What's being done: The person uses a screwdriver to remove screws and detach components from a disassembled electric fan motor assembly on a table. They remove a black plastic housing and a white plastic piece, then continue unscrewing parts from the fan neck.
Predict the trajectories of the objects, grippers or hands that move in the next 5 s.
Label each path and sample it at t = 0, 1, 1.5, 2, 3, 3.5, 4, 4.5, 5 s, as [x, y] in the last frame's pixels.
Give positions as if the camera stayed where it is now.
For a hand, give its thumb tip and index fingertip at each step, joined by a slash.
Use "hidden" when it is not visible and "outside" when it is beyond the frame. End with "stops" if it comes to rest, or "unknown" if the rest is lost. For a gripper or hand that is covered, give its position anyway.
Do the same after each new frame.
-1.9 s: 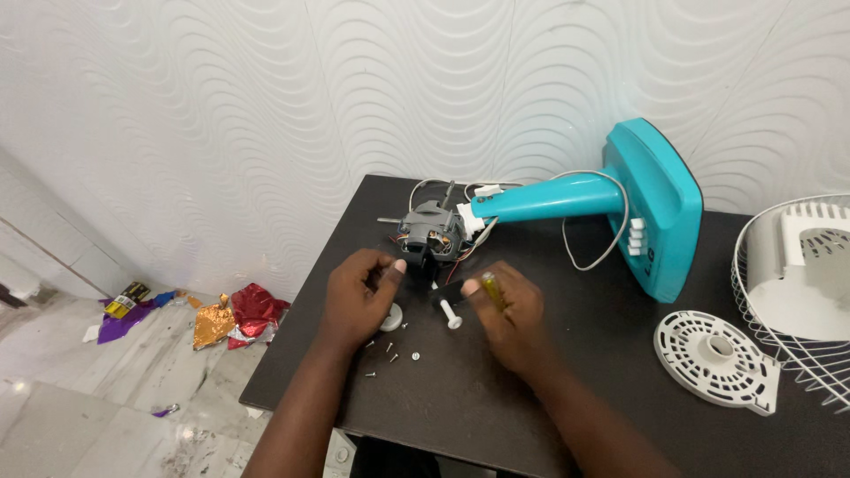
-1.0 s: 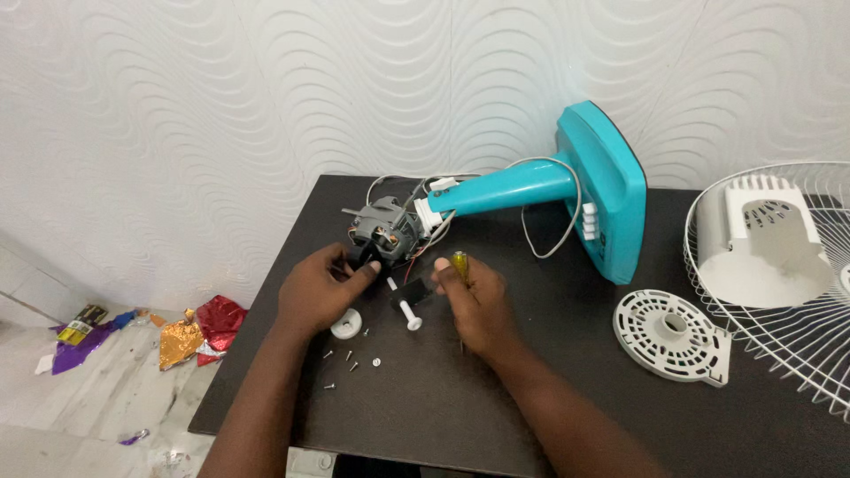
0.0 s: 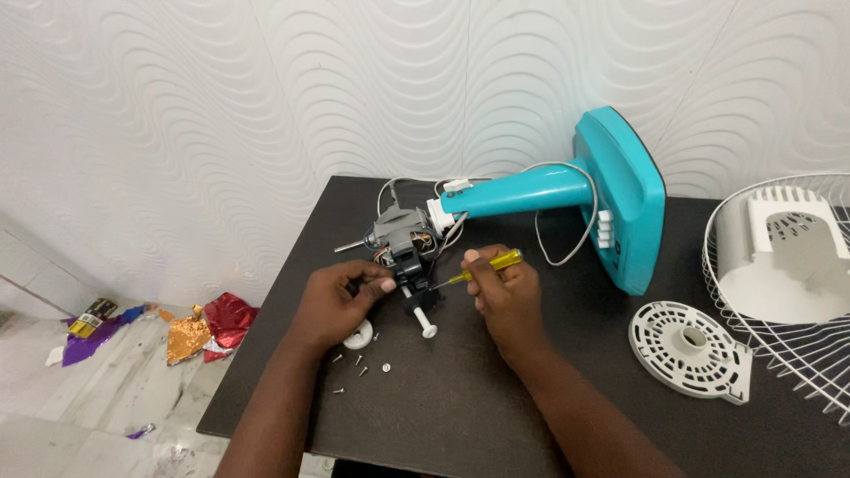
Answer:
yellow-handled screwdriver: [481, 270] [456, 298] [478, 266] [490, 266] [460, 272] [471, 283] [470, 279] [472, 277] [481, 272]
grey fan motor with black gearbox: [404, 239] [410, 241] [407, 242] [393, 235] [396, 237] [391, 240] [395, 238] [400, 238] [382, 204]
left hand: [392, 283]/[390, 277] [367, 257]/[364, 258] [364, 252]/[355, 260] [346, 243]/[341, 268] [347, 244]/[343, 273] [345, 247]/[342, 253] [399, 252]/[360, 211] [430, 281]/[415, 218] [378, 189]/[367, 192]
right hand: [469, 256]/[465, 269] [428, 298]/[428, 299] [463, 258]/[456, 245] [481, 253]/[465, 258] [453, 270]/[459, 265] [476, 270]/[478, 268] [476, 269]/[474, 267] [476, 267]/[477, 264] [486, 261]/[488, 260]

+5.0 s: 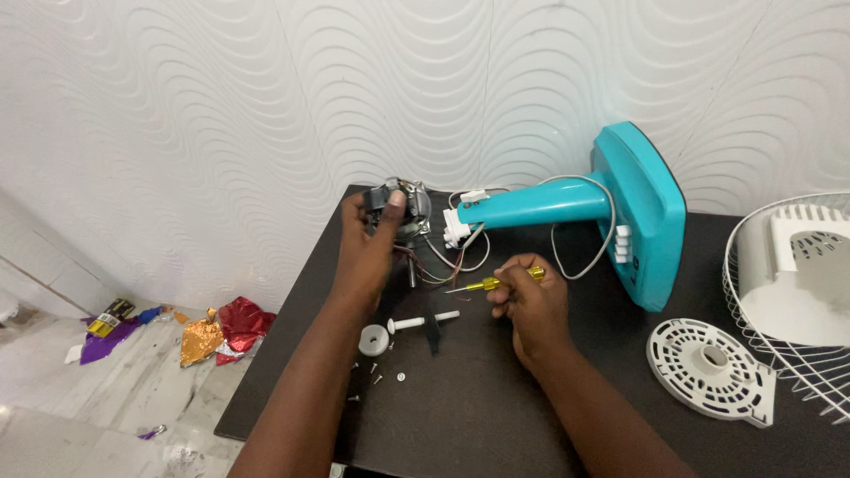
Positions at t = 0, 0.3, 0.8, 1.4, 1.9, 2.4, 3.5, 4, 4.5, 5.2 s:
yellow-handled screwdriver: [497, 281] [495, 279] [488, 273] [488, 276] [488, 281] [487, 280] [472, 283] stops
grey fan motor with black gearbox: [400, 211] [395, 217] [413, 239] [418, 247] stops
left hand: [397, 197]/[385, 199] [389, 218]/[377, 225] [429, 265]/[394, 274] [410, 276]/[381, 291] [414, 283]/[391, 232] [415, 279]/[380, 243] [414, 280]/[387, 233] stops
right hand: [502, 271]/[504, 269] [500, 269]/[504, 268] [489, 270]/[486, 268] [485, 272]/[484, 270] [484, 278]/[488, 276] [484, 275]/[490, 275] [471, 282]/[480, 306] [465, 289]/[476, 283] [469, 289]/[474, 275] [479, 273]/[483, 265]

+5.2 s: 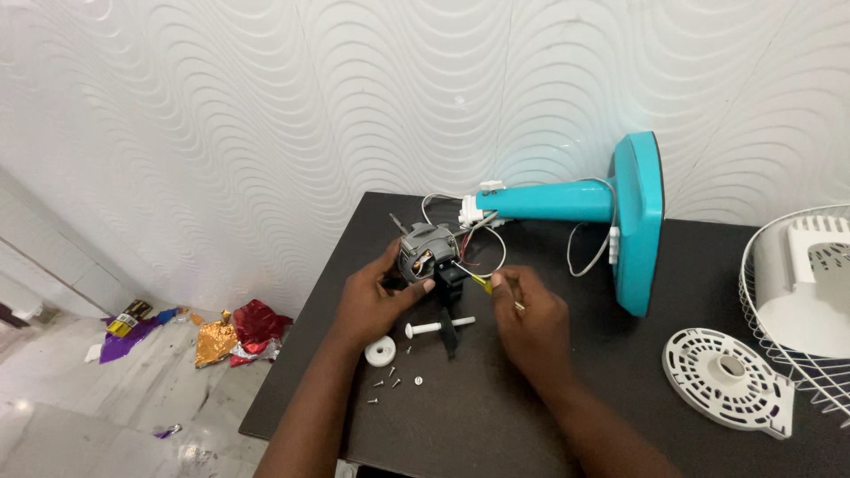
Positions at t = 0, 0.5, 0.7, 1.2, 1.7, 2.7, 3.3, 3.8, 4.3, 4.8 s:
right hand: [493, 277]/[497, 269] [499, 279]/[509, 258] [483, 294]/[497, 267] [482, 291]/[491, 277] [481, 295]/[490, 276] [485, 297]/[494, 281] [483, 293]/[490, 276] [475, 296]/[478, 288] stops

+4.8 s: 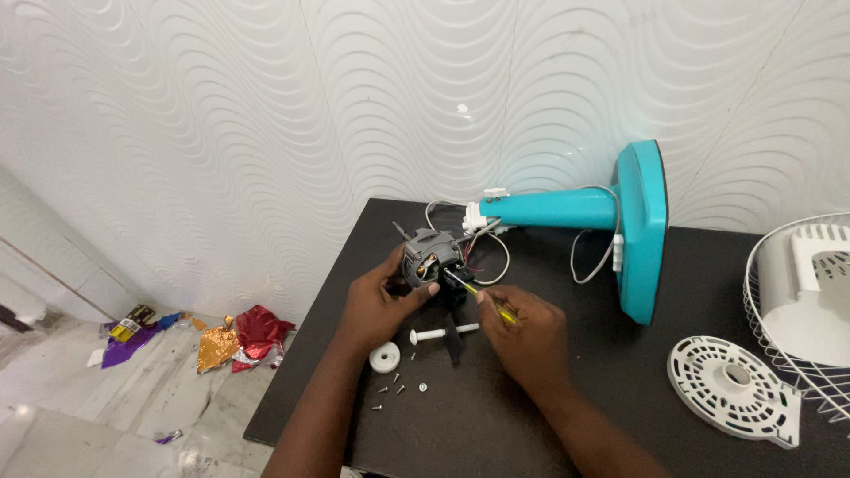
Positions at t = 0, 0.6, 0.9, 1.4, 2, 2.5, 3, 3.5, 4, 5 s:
right hand: [480, 298]/[486, 292] [484, 297]/[488, 292] [480, 299]/[484, 295] [472, 304]/[483, 302] [477, 304]/[488, 299] [485, 297]/[489, 296] [477, 307]/[489, 288] [480, 302]/[494, 278] stops

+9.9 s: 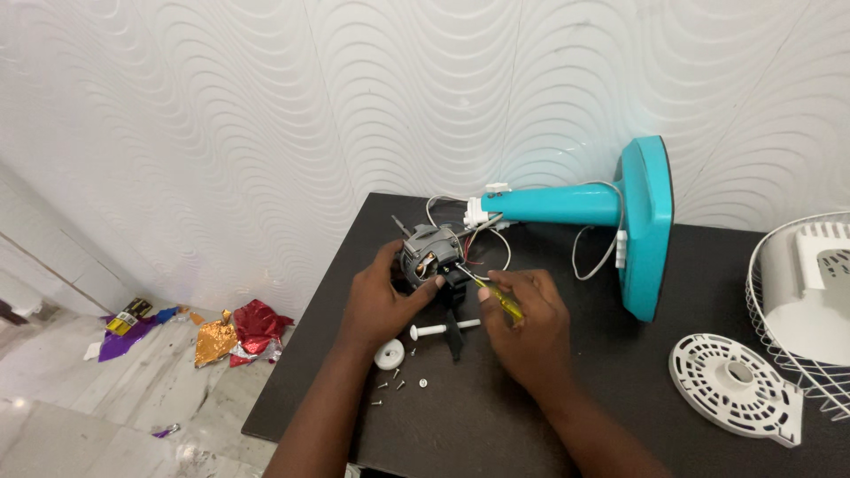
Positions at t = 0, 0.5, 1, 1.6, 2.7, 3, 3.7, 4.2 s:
yellow-handled screwdriver: [494, 292] [494, 292] [492, 290] [491, 293] [473, 303] [471, 308] [474, 305] [477, 304]
right hand: [487, 295]/[493, 273] [489, 291]/[497, 267] [497, 283]/[504, 262] [488, 295]/[493, 271] [461, 310]/[475, 297] [461, 316]/[457, 281] [464, 311]/[460, 281] [468, 311]/[467, 285]

